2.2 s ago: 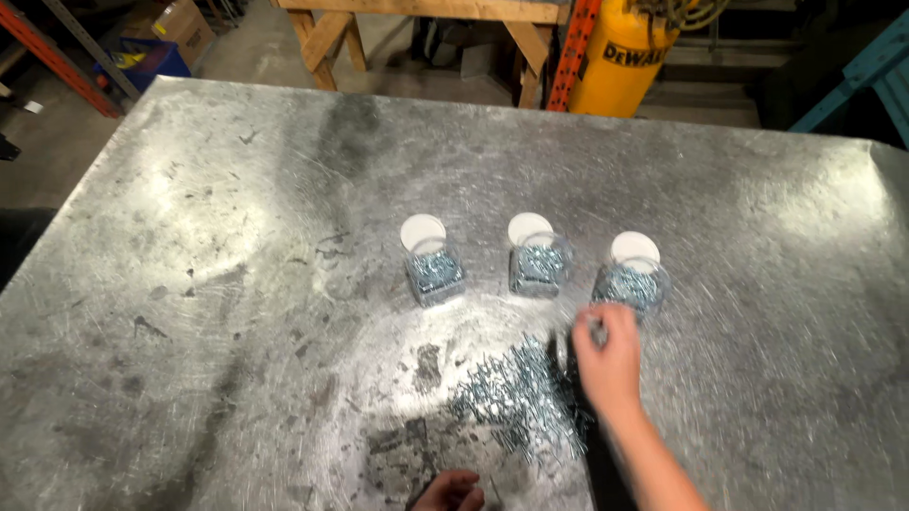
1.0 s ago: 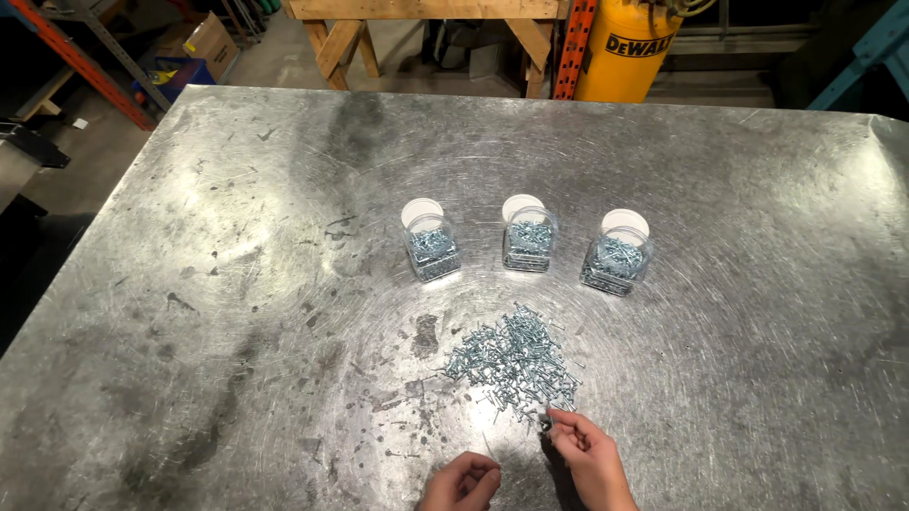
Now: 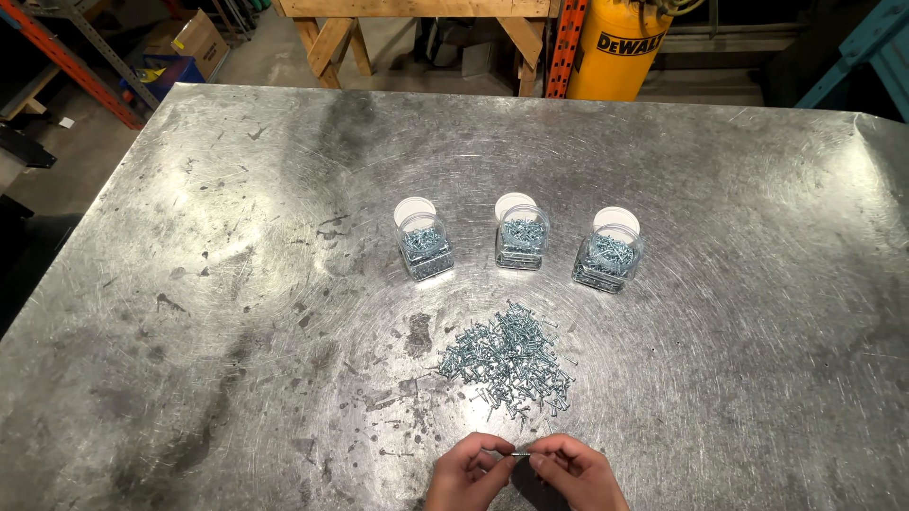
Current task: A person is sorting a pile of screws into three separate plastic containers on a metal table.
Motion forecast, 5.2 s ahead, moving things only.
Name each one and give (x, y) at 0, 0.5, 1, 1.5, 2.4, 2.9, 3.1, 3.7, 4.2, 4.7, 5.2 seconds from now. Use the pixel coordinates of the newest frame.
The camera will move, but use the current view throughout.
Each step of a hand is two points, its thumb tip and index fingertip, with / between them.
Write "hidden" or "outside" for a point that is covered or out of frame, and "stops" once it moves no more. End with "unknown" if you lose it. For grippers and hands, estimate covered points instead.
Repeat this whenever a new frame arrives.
small silver screw: hidden hidden hidden hidden hidden (546, 430) (538, 448) (522, 466) (560, 308) (539, 239) hidden
left hand: (514, 461)/(512, 454) (518, 462)/(516, 452) (518, 464)/(518, 452) (516, 462)/(507, 440) (490, 454)/(487, 437) (499, 469)/(495, 455) (505, 470)/(502, 460) (518, 466)/(516, 462) (504, 455)/(497, 439) (493, 450)/(486, 438) (499, 461)/(496, 449)
right hand: (533, 462)/(529, 455) (530, 463)/(530, 457) (530, 462)/(530, 460) (569, 319)/(565, 326) (571, 370)/(577, 373) (550, 432)/(556, 441) (540, 447)/(539, 451) (529, 472)/(530, 471) (564, 306)/(562, 311) (542, 236)/(543, 243) (582, 407)/(585, 402)

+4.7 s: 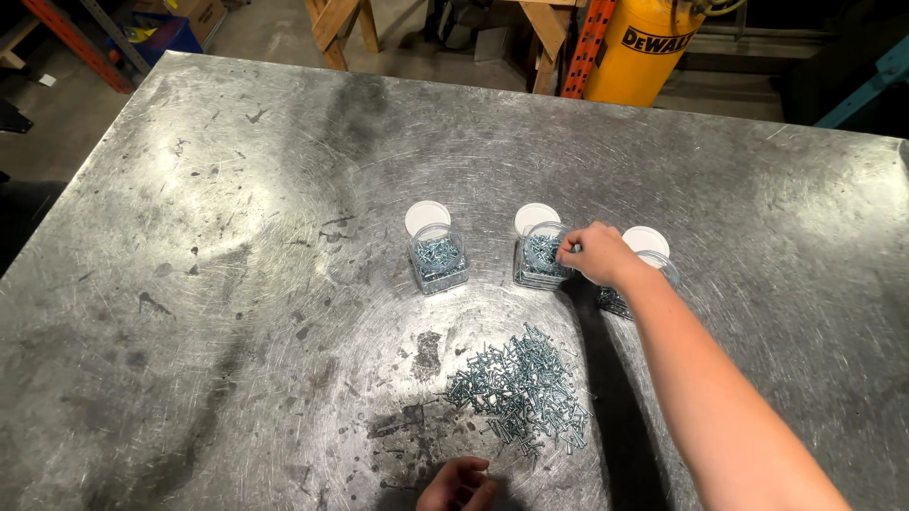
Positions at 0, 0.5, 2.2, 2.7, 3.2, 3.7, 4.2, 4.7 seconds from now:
small silver screw: hidden hidden outside (667, 302) hidden hidden hidden hidden
small silver screw: hidden hidden hidden hidden hidden (572, 445) (562, 463) (537, 510)
left hand: (495, 484)/(488, 469) (503, 499)/(499, 484) outside unknown
right hand: (561, 255)/(561, 262) (591, 441)/(594, 434) outside (676, 304)/(677, 315) (663, 306)/(656, 299) (570, 449)/(583, 456) (566, 471)/(563, 471) outside/(542, 504)

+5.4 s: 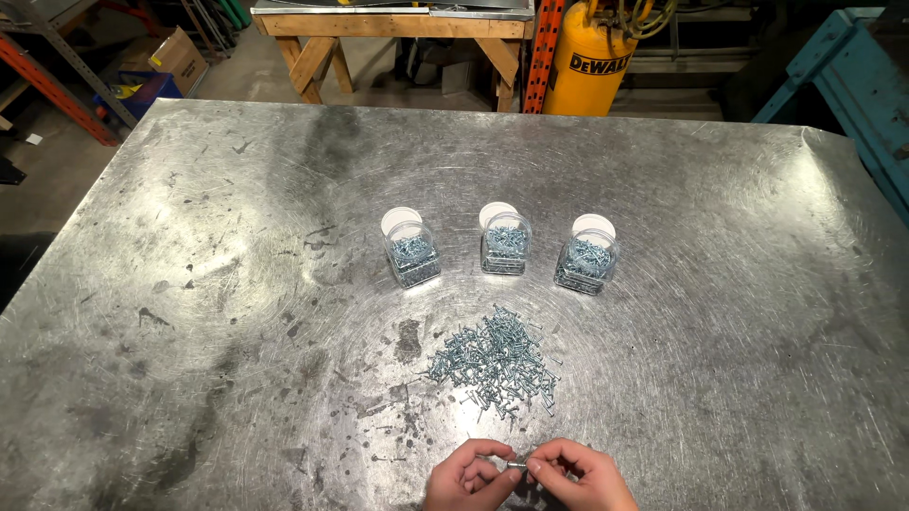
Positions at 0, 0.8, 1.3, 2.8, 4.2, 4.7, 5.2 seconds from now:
small silver screw: (517, 466) (518, 462) (580, 402) hidden hidden hidden hidden
small silver screw: hidden hidden hidden (551, 413) hidden (633, 252) hidden
left hand: (517, 471)/(511, 454) (519, 466)/(514, 456) (517, 471)/(506, 447) (483, 478)/(479, 469) (518, 480)/(503, 476) unknown
right hand: (530, 466)/(529, 467) (532, 466)/(530, 467) (588, 400)/(581, 398) (553, 417)/(559, 422) (515, 484)/(518, 482) (638, 254)/(635, 261) (615, 279)/(611, 276)

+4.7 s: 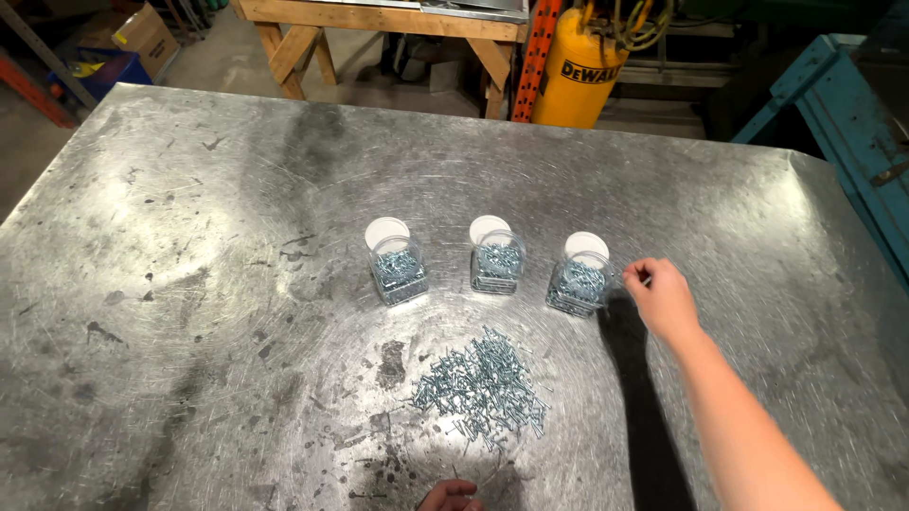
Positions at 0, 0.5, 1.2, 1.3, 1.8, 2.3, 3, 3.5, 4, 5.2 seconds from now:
small silver screw: hidden hidden (500, 439) (500, 440) (491, 466) (488, 499) hidden hidden hidden hidden
right hand: (628, 276)/(624, 283) (604, 302)/(599, 297) (496, 445)/(502, 438) (497, 444)/(503, 443) (496, 469)/(490, 469) (490, 507)/(488, 499) unknown

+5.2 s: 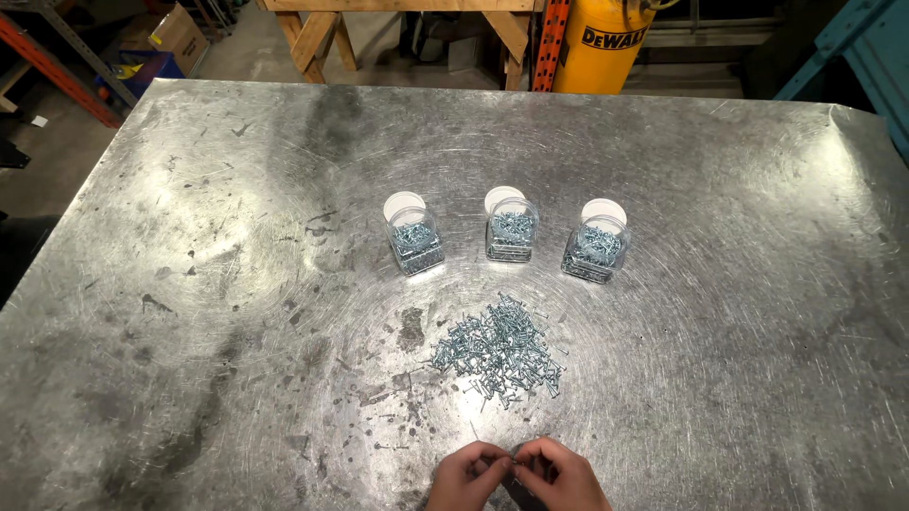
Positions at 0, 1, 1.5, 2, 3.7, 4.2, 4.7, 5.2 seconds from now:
small silver screw: hidden hidden hidden hidden (531, 452) (555, 393) (529, 228) hidden
left hand: (509, 463)/(509, 462) (457, 382)/(459, 384) (393, 226)/(391, 235) (397, 264)/(399, 271) (528, 449)/(522, 443) (510, 430)/(501, 427) (494, 437)/(489, 437) (480, 430)/(478, 435)
right hand: (513, 469)/(519, 466) (522, 461)/(528, 425) unknown

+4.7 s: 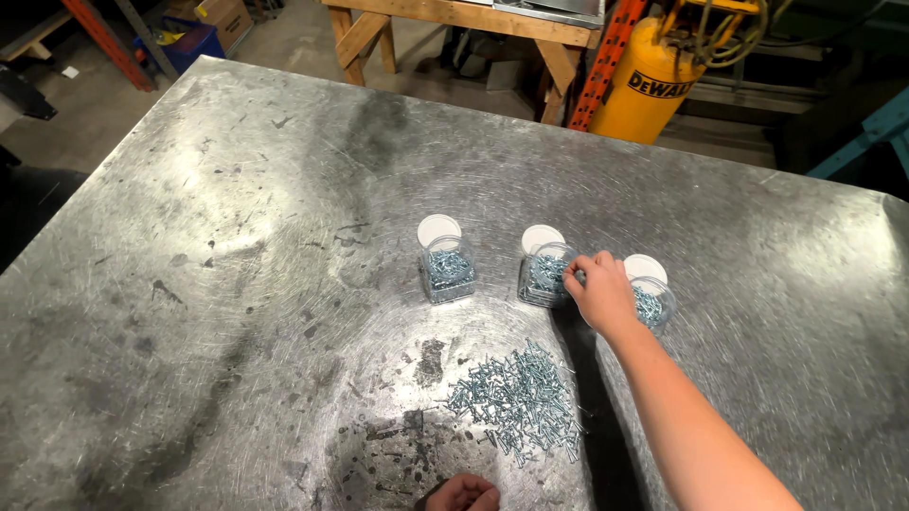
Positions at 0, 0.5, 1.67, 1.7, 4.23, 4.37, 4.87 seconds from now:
small silver screw: hidden hidden hidden hidden (563, 447) (556, 458) (531, 497)
left hand: (500, 492)/(494, 491) (486, 483)/(483, 487) (501, 509)/(500, 508) (503, 510)/(501, 508) unknown
right hand: (566, 275)/(568, 279) (584, 403)/(583, 401) (558, 471)/(559, 450) (556, 476)/(558, 448) (564, 456)/(567, 462) (559, 465)/(560, 462) (538, 503)/(536, 491)

